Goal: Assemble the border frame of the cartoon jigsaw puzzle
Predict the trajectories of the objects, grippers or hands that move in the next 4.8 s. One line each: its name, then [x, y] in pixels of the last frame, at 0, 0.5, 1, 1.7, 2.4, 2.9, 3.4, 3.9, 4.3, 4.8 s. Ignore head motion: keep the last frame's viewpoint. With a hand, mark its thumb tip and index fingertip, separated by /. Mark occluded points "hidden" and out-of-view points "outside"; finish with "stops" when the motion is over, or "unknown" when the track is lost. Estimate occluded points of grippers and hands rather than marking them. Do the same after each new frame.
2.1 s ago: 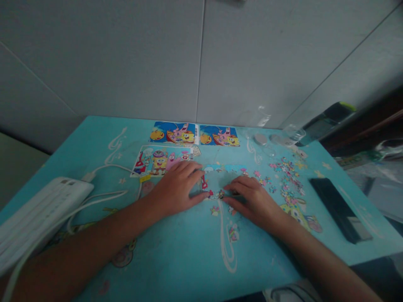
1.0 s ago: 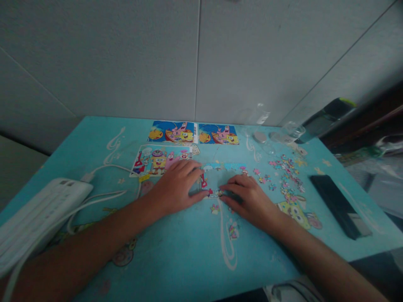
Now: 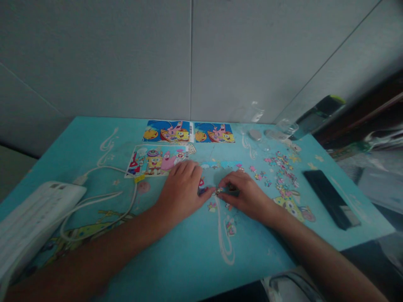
small dark-patterned puzzle piece: [218, 191] [242, 198] hidden hidden [243, 201] stops
pink and red puzzle piece: [229, 206] [229, 206] [229, 206] [229, 197] [248, 189] stops
right hand: [220, 195]/[220, 191] [246, 196]/[243, 198] [234, 210]/[227, 207] [235, 198]/[227, 199] [255, 176]/[252, 179] [252, 180]/[250, 182] [252, 181]/[250, 183] [252, 179]/[249, 181] [254, 180]/[250, 182] [254, 176]/[251, 181]

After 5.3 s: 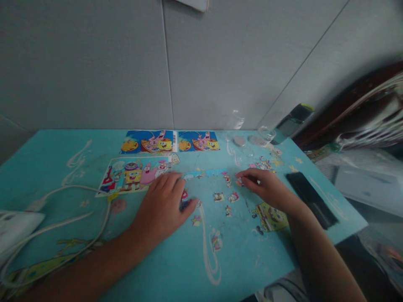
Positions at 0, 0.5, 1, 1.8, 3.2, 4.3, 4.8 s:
right hand: [242, 181]/[237, 180] [242, 180]/[235, 180] [234, 189]/[225, 190] [236, 193]/[233, 192] [236, 188]/[235, 190] [233, 187]/[233, 187] [232, 185]/[231, 186]

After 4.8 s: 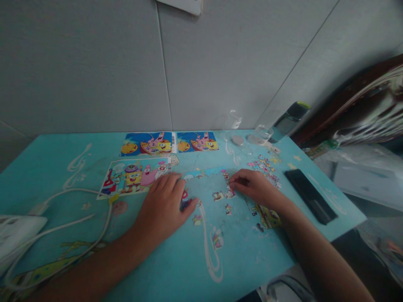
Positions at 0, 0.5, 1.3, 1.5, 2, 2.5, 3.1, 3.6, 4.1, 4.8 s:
small dark-patterned puzzle piece: [228, 209] [228, 209] [228, 209] [228, 209] [228, 209] [227, 210] [223, 211] [220, 197] [218, 199] [214, 200]
short yellow-brown puzzle edge section: [218, 195] [218, 195] [218, 195] [218, 195] [218, 195] [218, 195] [218, 195] [218, 195] [212, 199] [209, 200]
right hand: [232, 184]/[230, 185] [228, 183]/[219, 174] [223, 201]/[218, 196] [219, 205]/[215, 200] [234, 205]/[231, 204] [230, 214]/[228, 206] [227, 211]/[224, 211] [225, 196]/[221, 196] [223, 201]/[218, 201] [211, 206]/[206, 199]

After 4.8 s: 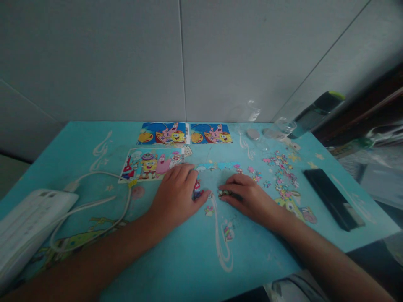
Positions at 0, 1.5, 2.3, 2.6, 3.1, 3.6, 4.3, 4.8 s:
short yellow-brown puzzle edge section: [222, 193] [214, 194] stops
yellow and pink puzzle piece: [209, 211] [209, 211] [209, 213] [210, 216] [210, 215] [212, 215] [229, 198] [233, 191]
left hand: [207, 191]/[200, 179] [206, 190]/[199, 178] [193, 184]/[199, 176] [199, 184]/[200, 177] stops
right hand: [223, 199]/[218, 192] [220, 203]/[213, 198] [214, 220]/[210, 214] [217, 219]/[214, 209] [217, 218]/[213, 212] [217, 221]/[216, 215] [232, 198]/[230, 198] [238, 189]/[235, 192]

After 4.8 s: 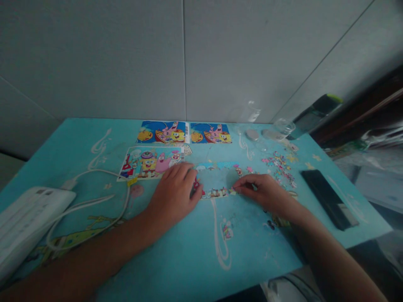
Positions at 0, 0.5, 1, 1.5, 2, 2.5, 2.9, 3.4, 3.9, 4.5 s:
yellow and pink puzzle piece: [232, 190] [231, 192] [229, 194] [235, 199] [235, 193] [234, 194] [233, 194] [233, 195] [229, 193] [231, 193]
right hand: [237, 189]/[234, 191] [234, 190]/[230, 192] [233, 197]/[231, 194] [240, 198]/[236, 200] [243, 190]/[238, 189] [238, 198]/[234, 193] [236, 198]/[233, 195] [235, 199]/[234, 194] [232, 196]/[231, 194] [235, 203]/[232, 202]

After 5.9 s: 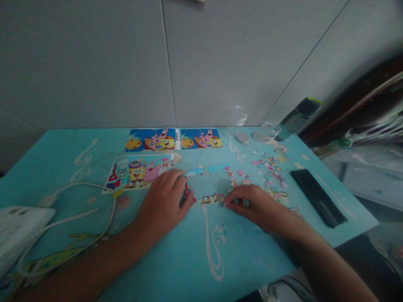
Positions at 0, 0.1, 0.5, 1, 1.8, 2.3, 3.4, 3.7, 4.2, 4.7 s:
pink and white puzzle corner section: [226, 204] [230, 197] stops
right hand: [230, 206]/[224, 209] [232, 198]/[227, 200] [230, 194]/[227, 195] [230, 194]/[227, 196] [230, 195]/[228, 193] [234, 194]/[228, 191] [235, 197]/[230, 197] [237, 195]/[231, 198] [234, 197]/[231, 197] [233, 199]/[230, 200]

